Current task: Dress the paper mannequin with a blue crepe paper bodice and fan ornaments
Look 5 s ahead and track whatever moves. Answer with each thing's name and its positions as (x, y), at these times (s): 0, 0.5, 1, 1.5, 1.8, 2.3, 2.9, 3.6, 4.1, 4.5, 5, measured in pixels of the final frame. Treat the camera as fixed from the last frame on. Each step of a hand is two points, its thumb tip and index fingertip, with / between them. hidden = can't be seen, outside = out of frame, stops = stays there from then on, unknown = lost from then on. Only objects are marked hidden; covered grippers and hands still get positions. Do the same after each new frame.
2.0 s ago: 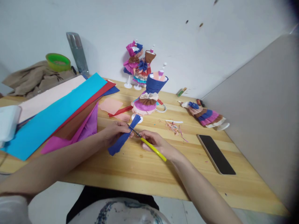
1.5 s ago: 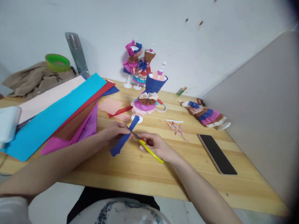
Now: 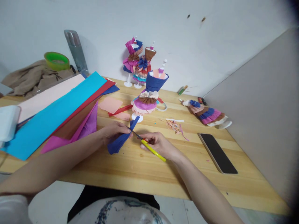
scissors with yellow and red handles: (145, 142) (142, 143) (152, 142) stops
pleated dark blue crepe paper piece: (121, 139) (115, 131) (131, 133) (139, 124) (140, 120) (141, 120) (143, 115) (144, 109) (143, 113) (140, 126) (136, 129)
left hand: (132, 132)/(131, 135) (125, 116)/(126, 120) (136, 117)/(136, 117) (142, 113)/(142, 112) (143, 111)/(138, 113) (146, 109)/(141, 111) (143, 106)/(138, 108) (142, 103)/(138, 105) (143, 105)/(137, 107) (140, 115)/(138, 117) (141, 115)/(141, 119)
right hand: (137, 147)/(136, 145) (149, 149)/(140, 140) (136, 122)/(132, 119) (139, 114)/(144, 114) (143, 114)/(147, 115) (149, 111)/(154, 116) (151, 108)/(155, 114) (154, 105)/(157, 108) (154, 106)/(158, 110) (146, 118)/(156, 121) (142, 120)/(147, 123)

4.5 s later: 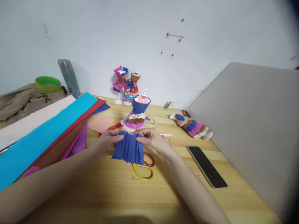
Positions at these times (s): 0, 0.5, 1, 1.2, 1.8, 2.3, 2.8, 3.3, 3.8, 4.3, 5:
pleated dark blue crepe paper piece: (129, 148) (125, 152) (130, 153) (129, 152) (128, 151) (128, 150) (127, 149) (126, 150) (126, 152) stops
left hand: (128, 136)/(127, 138) (128, 138)/(130, 140) (137, 143)/(135, 144) (135, 144)/(134, 144) (129, 149)/(131, 143) (134, 143)/(132, 144) (134, 141)/(133, 142) (133, 140)/(132, 144) (133, 142)/(132, 144) (135, 149)/(133, 146) (136, 147)/(133, 146)
right hand: (134, 139)/(144, 141) (130, 141)/(136, 143) (132, 142)/(137, 143) (130, 143)/(136, 144) (128, 142)/(134, 142) (130, 142)/(134, 142) (129, 140)/(134, 141) (128, 142)/(133, 141) (128, 142)/(134, 142) (130, 143)/(133, 141) (130, 141)/(134, 140)

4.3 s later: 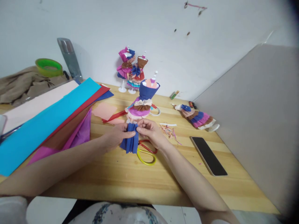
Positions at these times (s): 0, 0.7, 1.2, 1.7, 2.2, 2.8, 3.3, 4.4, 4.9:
pleated dark blue crepe paper piece: (130, 139) (131, 139) (130, 137) (129, 134) (130, 132) (131, 138) (133, 139) (133, 128) (135, 130)
left hand: (139, 135)/(137, 133) (141, 134)/(137, 132) (137, 129)/(136, 130) (137, 130)/(133, 129) (135, 121)/(131, 127) (140, 126)/(134, 131) (139, 127)/(136, 131) (133, 125)/(133, 125) (133, 124)/(133, 125)
right hand: (135, 129)/(137, 128) (135, 127)/(139, 126) (137, 127)/(140, 127) (134, 131)/(136, 128) (137, 126)/(140, 127) (135, 128)/(140, 126) (135, 127)/(134, 122) (143, 123)/(145, 123) (139, 126)/(140, 124)

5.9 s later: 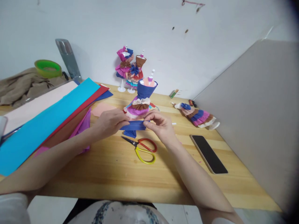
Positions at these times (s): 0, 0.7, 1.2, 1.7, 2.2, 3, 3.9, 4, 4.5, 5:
pleated dark blue crepe paper piece: (133, 126) (129, 129) (124, 140) (122, 142) (119, 149) (119, 152) (121, 145) stops
left hand: (129, 121)/(127, 122) (127, 122)/(126, 121) (114, 144)/(115, 149) (120, 135)/(118, 137) (115, 139)/(112, 141) (112, 143)/(111, 146) (118, 139)/(122, 135) (124, 143)/(127, 137) (123, 140)/(122, 145) (123, 142)/(123, 145)
right hand: (143, 122)/(146, 124) (138, 124)/(142, 123) (131, 144)/(130, 147) (131, 139)/(134, 137) (130, 143)/(130, 144) (130, 145)/(128, 149) (133, 140)/(131, 142) (132, 140)/(131, 143) (127, 143)/(127, 137) (129, 139)/(130, 137)

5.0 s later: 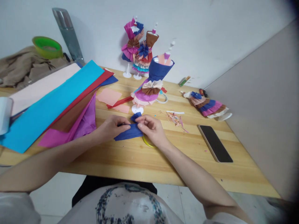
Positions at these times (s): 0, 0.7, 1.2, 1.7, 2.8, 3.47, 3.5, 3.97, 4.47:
left hand: (130, 128)/(130, 130) (132, 127)/(128, 130) (131, 127)/(127, 130) (133, 129)/(129, 132) (132, 128)/(134, 126) (128, 126)/(130, 128) (128, 126)/(130, 128) (133, 130)/(133, 133) (132, 128)/(131, 132)
right hand: (136, 124)/(137, 123) (137, 128)/(135, 124) (139, 128)/(134, 124) (137, 127)/(136, 127) (138, 123)/(140, 122) (137, 125)/(136, 123) (137, 125)/(136, 123) (135, 125)/(136, 124) (134, 130)/(133, 131)

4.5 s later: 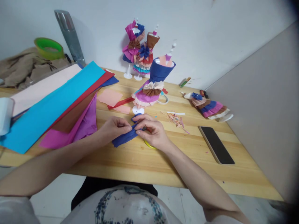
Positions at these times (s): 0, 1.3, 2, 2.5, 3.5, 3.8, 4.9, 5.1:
pleated dark blue crepe paper piece: (126, 136) (130, 132) (128, 137) (128, 139) (126, 130) (127, 130) (130, 136) (130, 137)
right hand: (135, 131)/(134, 132) (142, 128)/(140, 121) (136, 130)/(137, 132) (136, 129)/(135, 127) (136, 132)/(135, 128) (137, 129)/(137, 128) (133, 130)/(136, 127) (133, 130)/(134, 128)

